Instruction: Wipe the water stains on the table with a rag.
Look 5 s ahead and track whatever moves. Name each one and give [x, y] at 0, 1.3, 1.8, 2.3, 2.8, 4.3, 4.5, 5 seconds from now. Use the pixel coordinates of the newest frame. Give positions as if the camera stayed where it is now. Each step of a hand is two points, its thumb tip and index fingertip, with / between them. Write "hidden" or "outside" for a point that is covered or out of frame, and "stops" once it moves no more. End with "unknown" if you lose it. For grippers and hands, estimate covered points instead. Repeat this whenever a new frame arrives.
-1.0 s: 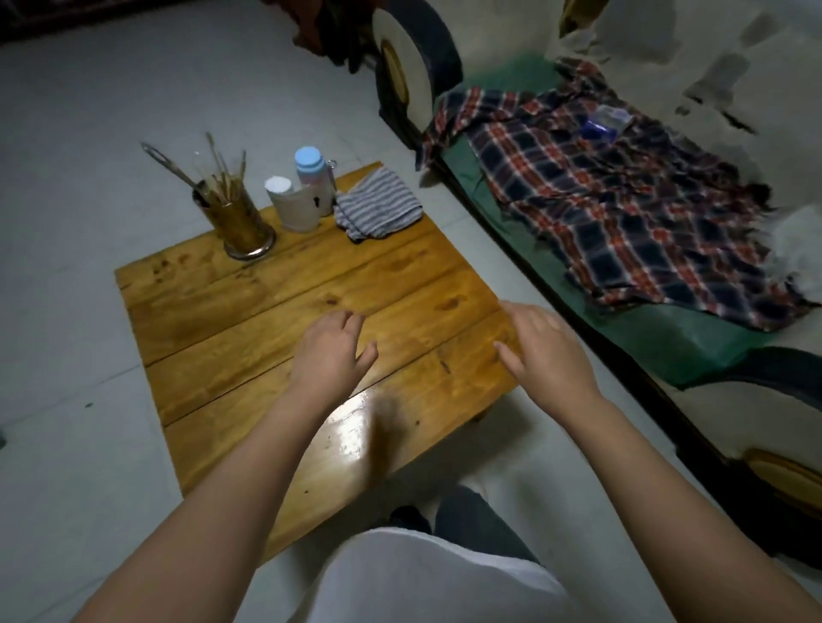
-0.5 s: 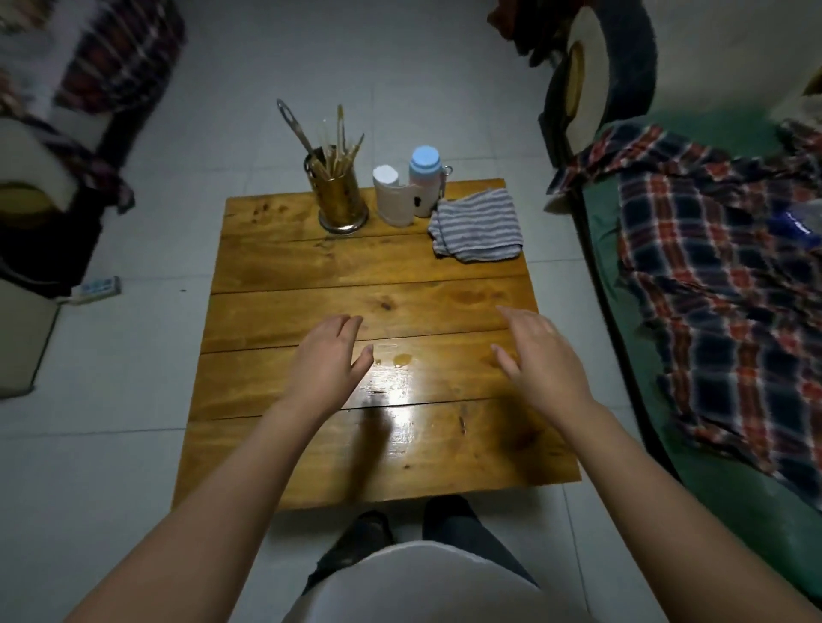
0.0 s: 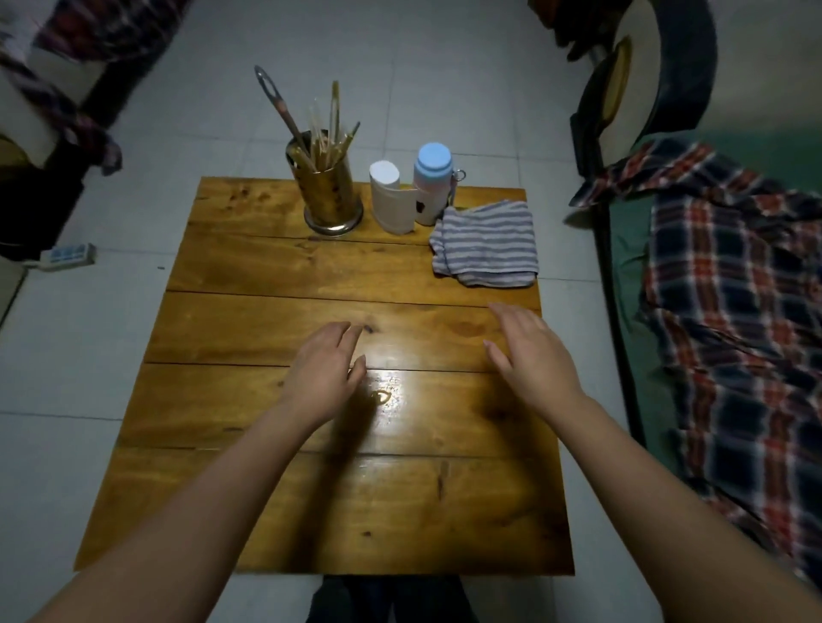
purple and white striped rag: [485, 244] [488, 241] [478, 233] [425, 318] [399, 363] [401, 394] [388, 416] [419, 416]
left hand: [363, 355]/[359, 323] [405, 311]/[406, 285] [385, 318]/[384, 291] [322, 358]/[318, 330] [302, 380]/[301, 351] [296, 395]/[295, 362] [297, 401]/[297, 368] [292, 423]/[295, 387]
right hand: [484, 337]/[490, 299] [460, 254]/[468, 231] [490, 249]/[493, 227] [411, 343]/[414, 318] [371, 388]/[385, 360] [378, 402]/[393, 376] [375, 427]/[380, 401] [400, 431]/[412, 408]

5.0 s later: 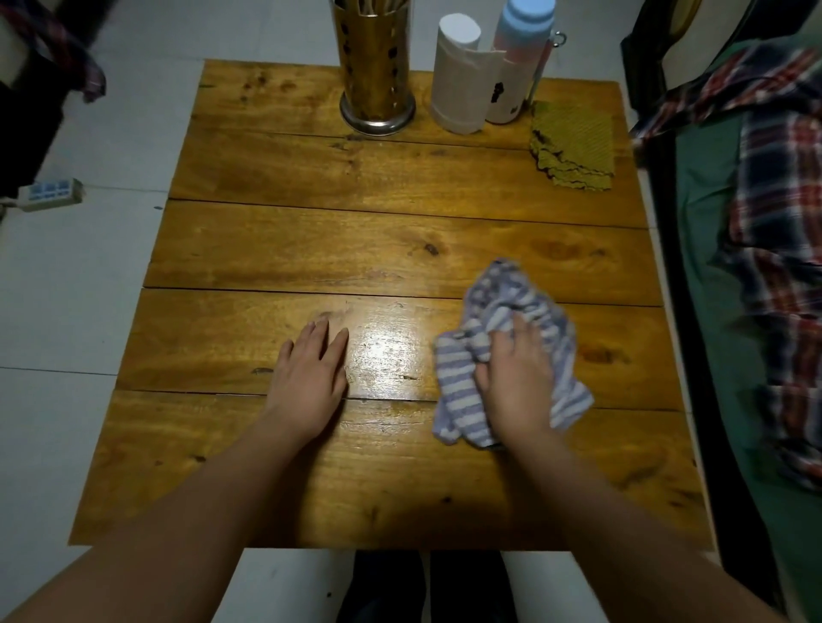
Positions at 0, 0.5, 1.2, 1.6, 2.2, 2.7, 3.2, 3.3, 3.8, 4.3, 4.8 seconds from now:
purple and white striped rag: [506, 356] [491, 342] [485, 322] [401, 356] [434, 368] [531, 349] [470, 306] [468, 306] [469, 309] [491, 293] [565, 189]
left hand: [343, 363]/[343, 320] [319, 357]/[316, 315] [307, 363]/[299, 320] [306, 369]/[297, 324] [312, 374]/[301, 328] [347, 364]/[341, 317] [375, 335]/[360, 297] [380, 332]/[363, 299] [428, 310]/[410, 329] [461, 289]/[458, 290] [526, 170]/[515, 165]
right hand: [479, 376]/[493, 347] [472, 341]/[510, 293] [471, 325]/[505, 280] [381, 366]/[395, 306] [408, 383]/[427, 328] [529, 367]/[542, 322] [454, 307]/[465, 256] [438, 302]/[459, 254] [473, 262]/[495, 226] [502, 250]/[510, 244] [614, 167]/[629, 161]

